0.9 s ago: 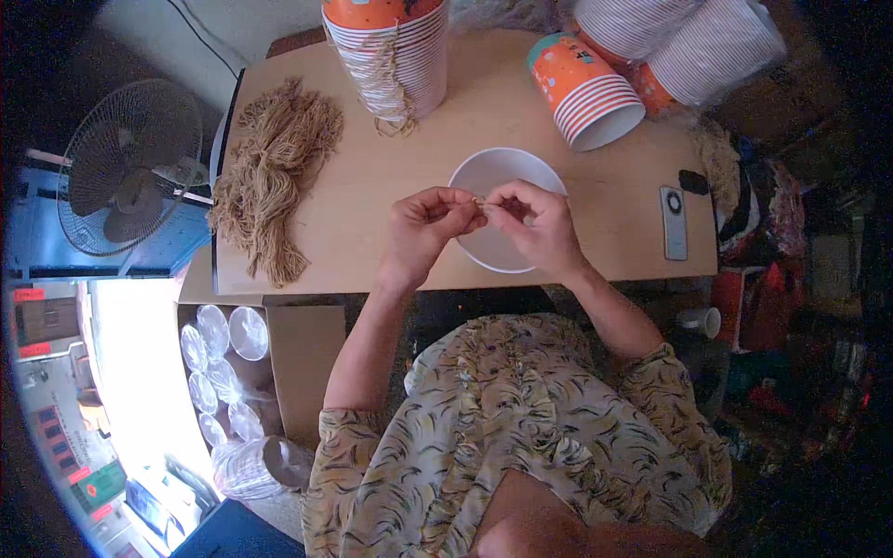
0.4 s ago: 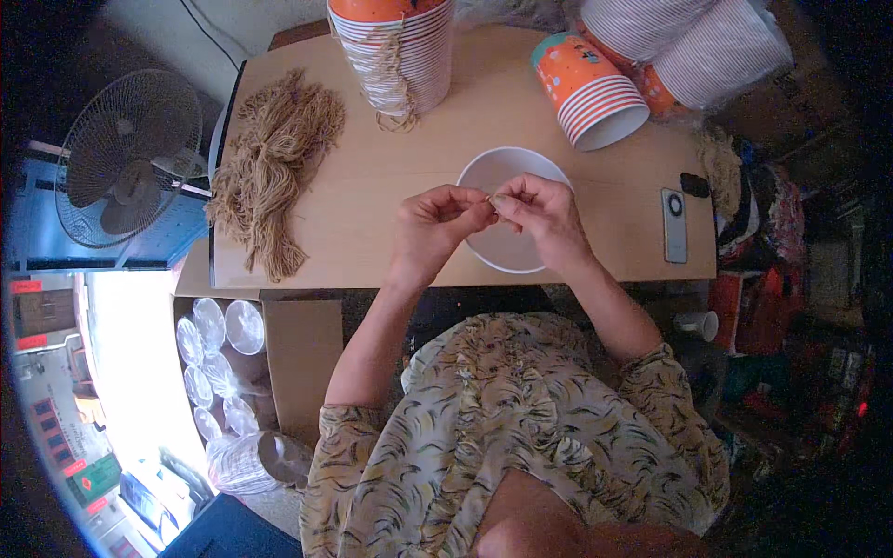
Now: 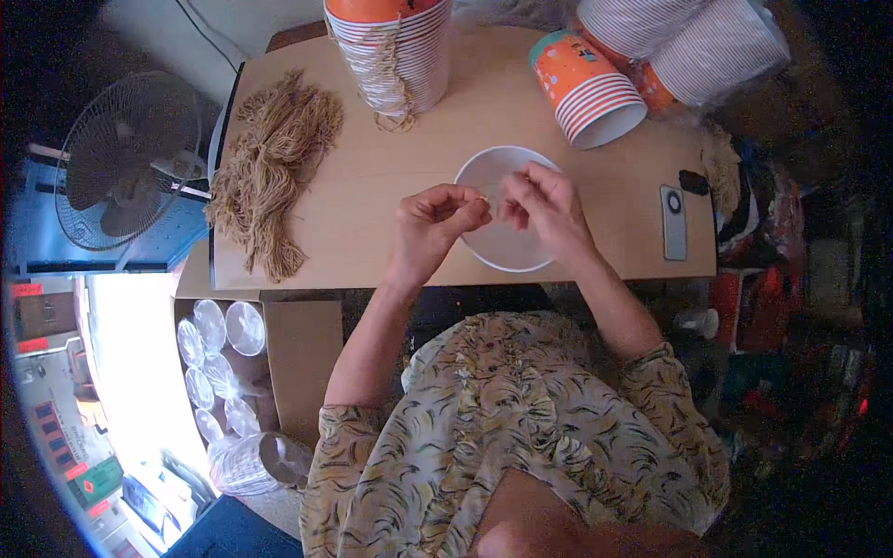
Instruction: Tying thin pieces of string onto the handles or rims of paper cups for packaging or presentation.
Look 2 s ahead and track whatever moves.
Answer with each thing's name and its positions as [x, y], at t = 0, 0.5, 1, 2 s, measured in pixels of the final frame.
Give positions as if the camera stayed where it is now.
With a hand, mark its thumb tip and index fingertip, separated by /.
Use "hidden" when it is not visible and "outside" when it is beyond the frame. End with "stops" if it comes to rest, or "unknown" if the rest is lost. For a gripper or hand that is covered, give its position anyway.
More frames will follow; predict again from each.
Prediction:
right hand: [505, 184]/[499, 192] [496, 204]/[489, 205] stops

